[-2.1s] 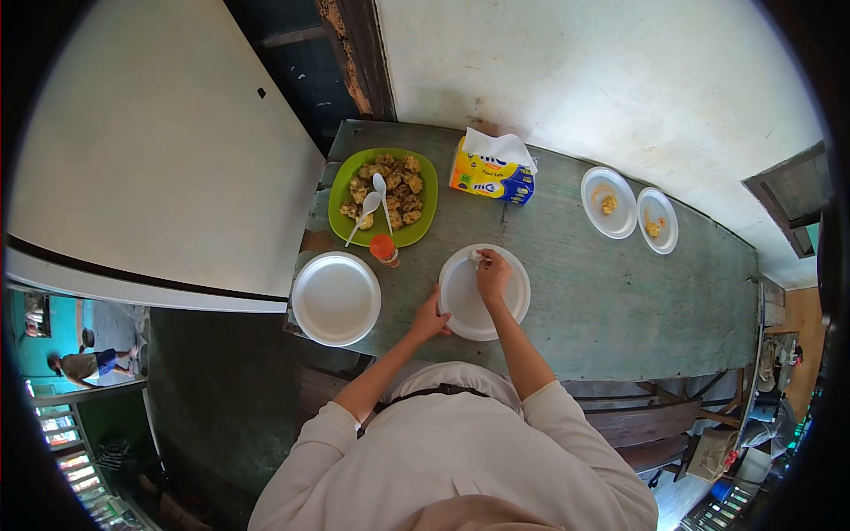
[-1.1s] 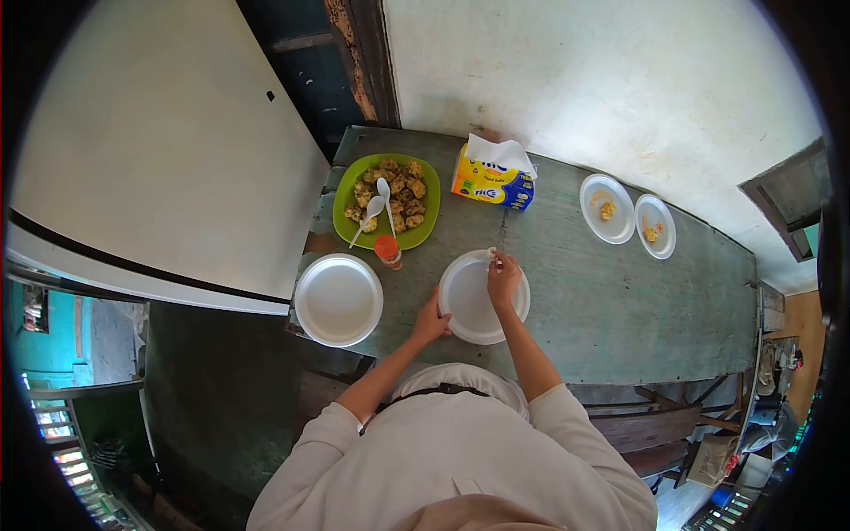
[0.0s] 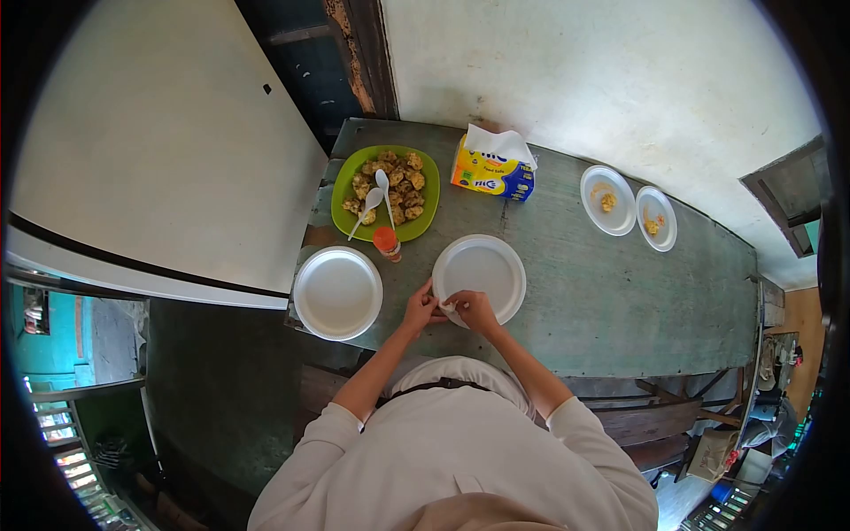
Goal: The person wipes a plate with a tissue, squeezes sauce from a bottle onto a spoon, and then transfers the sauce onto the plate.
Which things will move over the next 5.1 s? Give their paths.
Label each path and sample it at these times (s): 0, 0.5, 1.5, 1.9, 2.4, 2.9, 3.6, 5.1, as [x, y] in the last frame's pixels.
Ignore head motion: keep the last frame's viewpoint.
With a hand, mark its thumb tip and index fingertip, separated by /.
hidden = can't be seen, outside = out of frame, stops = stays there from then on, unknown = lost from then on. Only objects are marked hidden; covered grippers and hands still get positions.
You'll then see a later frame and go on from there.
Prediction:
white disposable plate: [479, 280] [482, 292] [473, 309] [480, 313] [476, 314] [477, 313] [490, 293] [483, 313]
crumpled white tissue: [446, 307] [484, 293] [442, 332] [467, 284] [457, 296] [455, 347] [501, 265] [454, 328]
left hand: [437, 300]/[431, 278] [439, 294]/[439, 272] [440, 278]/[452, 269] [446, 271]/[439, 252] [435, 308]/[433, 291] [438, 302]/[441, 285] [453, 300]/[441, 279] [445, 294]/[450, 275]
right hand: [460, 307]/[447, 302] [494, 297]/[484, 294] [452, 337]/[440, 333] [477, 289]/[468, 284] [464, 305]/[458, 298] [465, 346]/[453, 341] [505, 271]/[502, 263] [463, 327]/[452, 327]

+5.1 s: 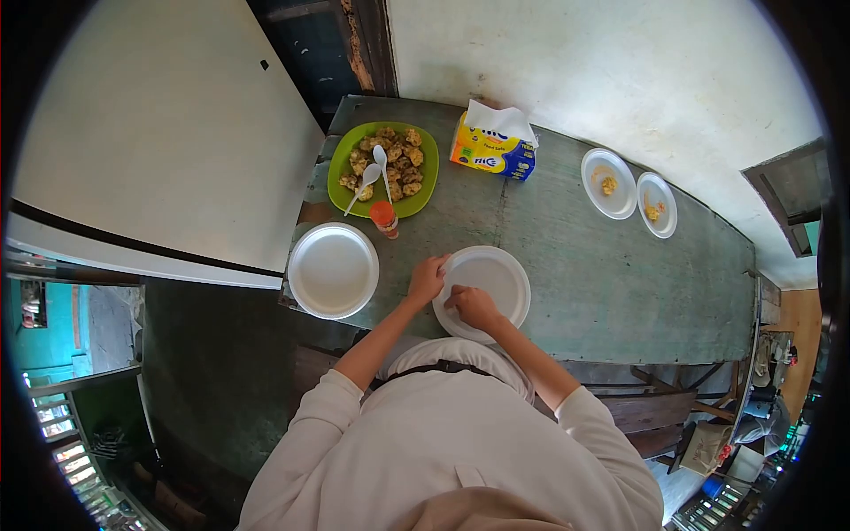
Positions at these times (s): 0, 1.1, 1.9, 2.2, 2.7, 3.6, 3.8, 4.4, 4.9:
crumpled white tissue: [452, 307] [488, 280] [474, 306] [500, 286] [483, 319] [477, 331] [461, 328] [462, 272] [449, 316]
left hand: [443, 272]/[448, 253] [445, 269]/[449, 253] [441, 270]/[443, 255] [441, 271]/[442, 257] [444, 273]/[445, 258] [442, 281]/[439, 272] [446, 279]/[444, 267] [447, 270]/[448, 258] [450, 265]/[453, 255]
right hand: [461, 306]/[449, 306] [496, 282]/[488, 277] [484, 303]/[475, 305] [507, 290]/[499, 288] [495, 315]/[485, 317] [485, 335]/[479, 330] [468, 331]/[464, 324] [468, 277]/[465, 268] [457, 318]/[448, 316]

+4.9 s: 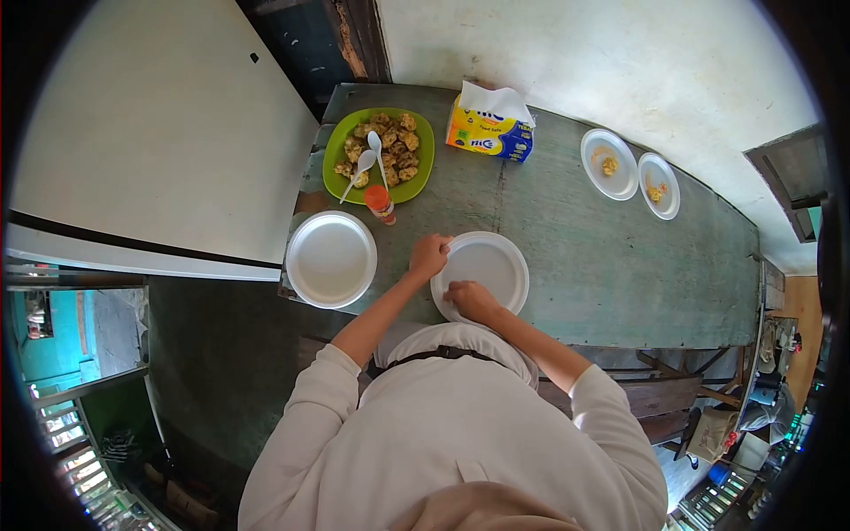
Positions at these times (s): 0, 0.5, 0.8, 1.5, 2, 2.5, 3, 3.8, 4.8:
white disposable plate: [479, 277] [475, 217] [455, 201] [476, 255] [477, 259] [478, 259] [474, 256] [485, 252] [461, 245]
crumpled white tissue: [449, 301] [533, 241] [535, 240] [500, 239] [462, 275] [460, 235] [495, 239] [508, 263] [447, 272]
left hand: [448, 249]/[451, 239] [435, 231]/[428, 219] [430, 242]/[407, 224] [452, 266]/[442, 269] [451, 273]/[443, 273] [452, 274]/[446, 273] [451, 270]/[444, 270] [459, 258]/[449, 261] [409, 269]/[409, 273]
right hand: [458, 304]/[448, 302] [536, 244]/[537, 233] [539, 244]/[539, 231] [505, 244]/[501, 234] [472, 279]/[464, 273] [463, 243]/[457, 236] [505, 245]/[498, 239] [516, 265]/[508, 267] [445, 263]/[439, 258]

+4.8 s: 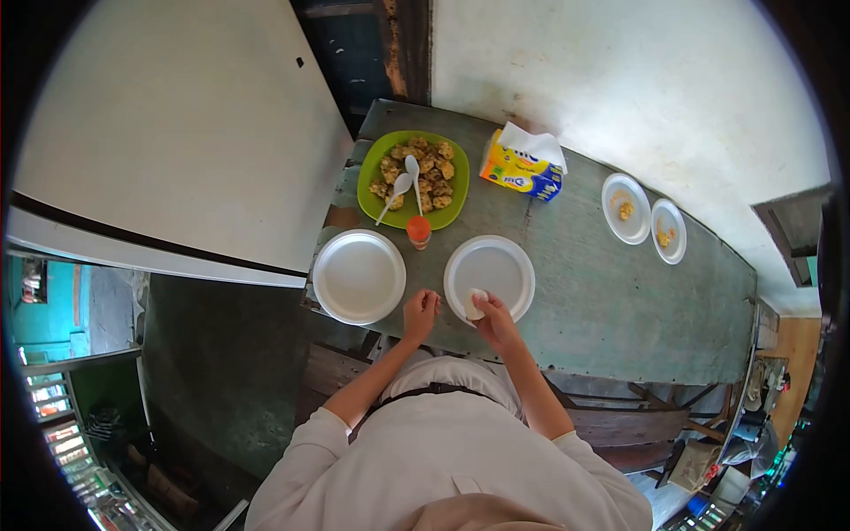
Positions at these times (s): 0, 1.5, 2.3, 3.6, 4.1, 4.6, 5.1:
crumpled white tissue: [475, 304] [350, 278] stops
red sauce bottle: [418, 232] [418, 232] [479, 283] [514, 288] [524, 288] [524, 289] [516, 292]
left hand: [438, 296]/[437, 299] [412, 295]/[398, 279] [465, 289]/[469, 263] [467, 289]/[465, 295] [475, 289]/[474, 300] [479, 292]/[477, 301] [475, 296]/[473, 305]
right hand: [477, 296]/[471, 291] [506, 317]/[507, 312] [457, 291]/[468, 263] [482, 285]/[491, 282] [503, 281]/[505, 280] [502, 284]/[505, 283] [490, 289]/[495, 290]

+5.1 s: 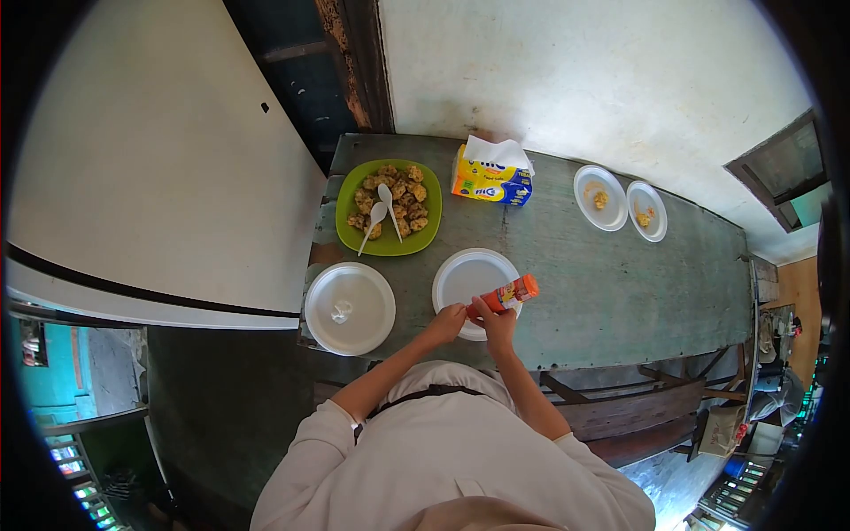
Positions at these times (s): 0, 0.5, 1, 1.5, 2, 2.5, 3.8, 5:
red sauce bottle: [503, 297] [503, 298] [505, 298] [510, 297] [509, 298] [531, 295] [517, 277] [538, 278]
white plastic spoon: [389, 204] [389, 204] [389, 204] [389, 204] [389, 204] [389, 204] [410, 241] [474, 302]
left hand: [464, 309]/[464, 318] [459, 312]/[462, 323] [461, 312]/[469, 316] [462, 318]/[471, 307] [446, 296]/[457, 298] [374, 234]/[364, 220] [399, 269]/[403, 273] [453, 318]/[458, 317]
right hand: [477, 299]/[482, 299] [481, 301]/[485, 298] [485, 299]/[488, 297] [495, 294]/[494, 292] [505, 291]/[498, 294] [534, 288]/[530, 287] [527, 268]/[524, 268] [561, 271]/[556, 267]

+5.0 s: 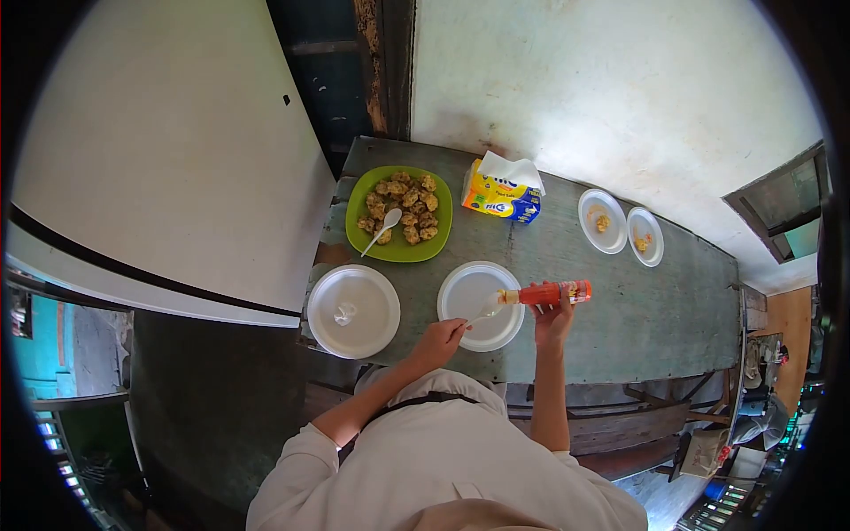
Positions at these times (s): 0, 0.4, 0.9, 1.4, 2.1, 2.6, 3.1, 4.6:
white plastic spoon: [486, 313] [487, 313] [487, 313] [486, 313] [484, 313] [484, 314] [484, 315] [463, 293]
left hand: [463, 327]/[468, 327] [464, 330]/[467, 329] [463, 329]/[469, 328] [463, 330]/[468, 329] [461, 330]/[466, 328] [461, 330]/[464, 329] [459, 331]/[462, 331] [438, 312]/[444, 315]
right hand: [568, 288]/[563, 284] [569, 288]/[565, 283] [567, 287]/[566, 282] [567, 288]/[564, 282] [566, 289]/[563, 283] [566, 288]/[563, 283] [566, 289]/[563, 284] [550, 286]/[541, 287]

